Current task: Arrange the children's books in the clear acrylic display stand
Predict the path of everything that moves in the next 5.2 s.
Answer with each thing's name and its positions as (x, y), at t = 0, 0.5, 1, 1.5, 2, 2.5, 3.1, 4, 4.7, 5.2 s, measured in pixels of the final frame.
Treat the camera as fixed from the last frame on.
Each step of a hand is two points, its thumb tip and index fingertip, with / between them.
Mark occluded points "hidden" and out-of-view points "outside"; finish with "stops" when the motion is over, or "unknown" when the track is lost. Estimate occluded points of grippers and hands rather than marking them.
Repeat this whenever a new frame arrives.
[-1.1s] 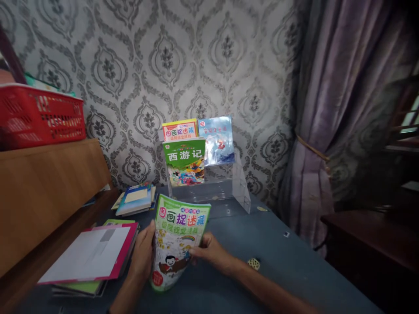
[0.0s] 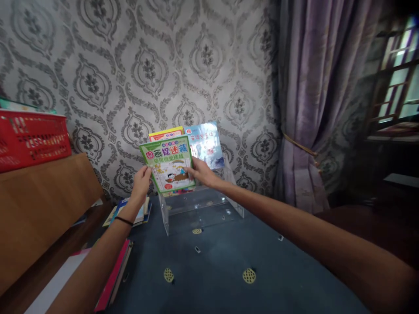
green hidden-picture puzzle book: (170, 166) (171, 157) (171, 161) (172, 166) (173, 170) stops
left hand: (154, 168)/(153, 172) (155, 160)/(155, 164) (155, 165)/(156, 168) (156, 169)/(156, 172) (155, 173)/(156, 175) (156, 174)/(158, 173) (156, 174)/(158, 176) (158, 177)/(159, 181) (158, 170)/(157, 172) (157, 166)/(159, 171)

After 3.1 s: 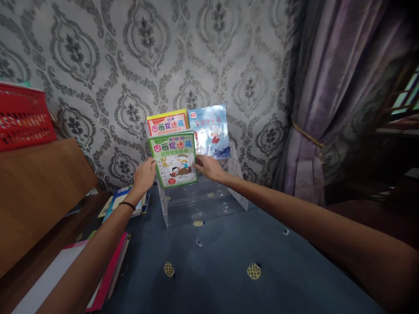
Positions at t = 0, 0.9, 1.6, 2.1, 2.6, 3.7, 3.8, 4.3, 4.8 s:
left hand: (155, 163)/(157, 166) (157, 167)/(159, 171) (157, 159)/(156, 161) (156, 155)/(158, 160) (154, 151)/(156, 160) (153, 154)/(156, 161) (153, 154)/(156, 161) (153, 156)/(156, 162) (154, 158)/(156, 165)
right hand: (194, 165)/(196, 166) (197, 167)/(196, 168) (191, 146)/(192, 147) (188, 140)/(189, 150) unknown

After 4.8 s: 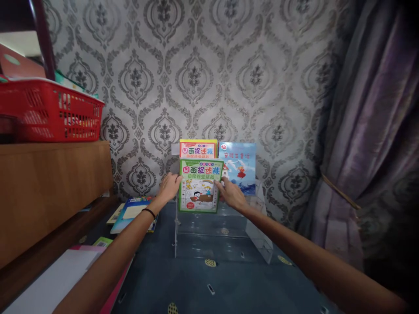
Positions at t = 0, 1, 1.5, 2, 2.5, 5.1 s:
left hand: (179, 177)/(179, 184) (181, 163)/(184, 172) (183, 158)/(186, 167) (186, 162)/(186, 168) (187, 166)/(183, 168) (193, 166)/(192, 161)
right hand: (216, 182)/(218, 183) (216, 180)/(219, 184) (219, 169)/(216, 175) (218, 170)/(216, 178) (222, 172)/(217, 174) (218, 270)/(212, 272)

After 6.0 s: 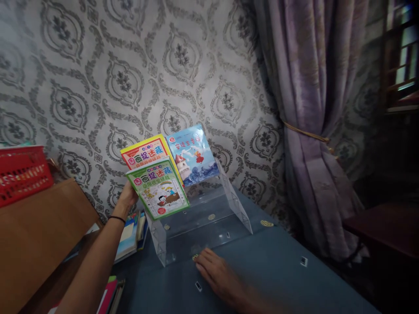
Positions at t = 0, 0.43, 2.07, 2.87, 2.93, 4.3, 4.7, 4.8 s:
left hand: (142, 173)/(145, 168) (139, 176)/(144, 172) (143, 179)/(142, 176) (143, 179)/(143, 176) (143, 178)/(143, 175) (140, 179)/(142, 177) stops

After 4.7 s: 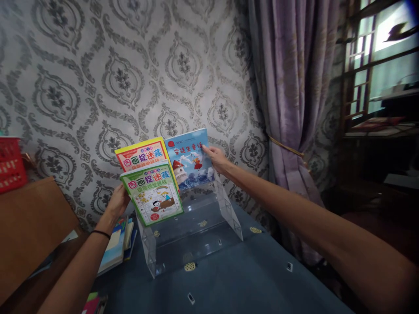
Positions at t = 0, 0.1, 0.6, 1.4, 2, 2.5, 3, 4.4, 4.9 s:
left hand: (133, 182)/(136, 181) (133, 183)/(135, 182) (127, 182)/(130, 181) (126, 179)/(132, 181) (120, 175)/(132, 178) (124, 179)/(135, 180) (127, 177)/(135, 181) unknown
right hand: (201, 145)/(200, 151) (202, 146)/(200, 151) (204, 146)/(205, 152) (205, 149)/(206, 154) (208, 154)/(214, 160) (158, 148)/(159, 139) (156, 144)/(160, 142) (160, 145)/(161, 138) (163, 144)/(161, 142)

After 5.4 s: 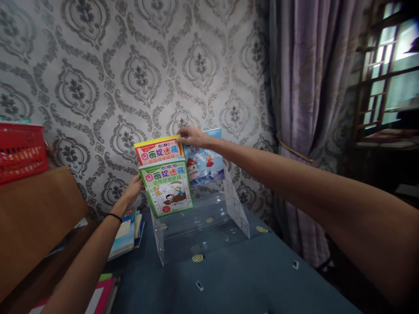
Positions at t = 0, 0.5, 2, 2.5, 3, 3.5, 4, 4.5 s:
left hand: (151, 176)/(153, 175) (150, 176)/(152, 174) (123, 179)/(134, 185) (85, 275)/(86, 267) (80, 298)/(86, 280) outside/(111, 287) outside outside
right hand: (177, 141)/(176, 140) (178, 141)/(177, 140) (182, 145)/(184, 134) (175, 237)/(159, 233) outside outside outside (180, 267)/(151, 272)

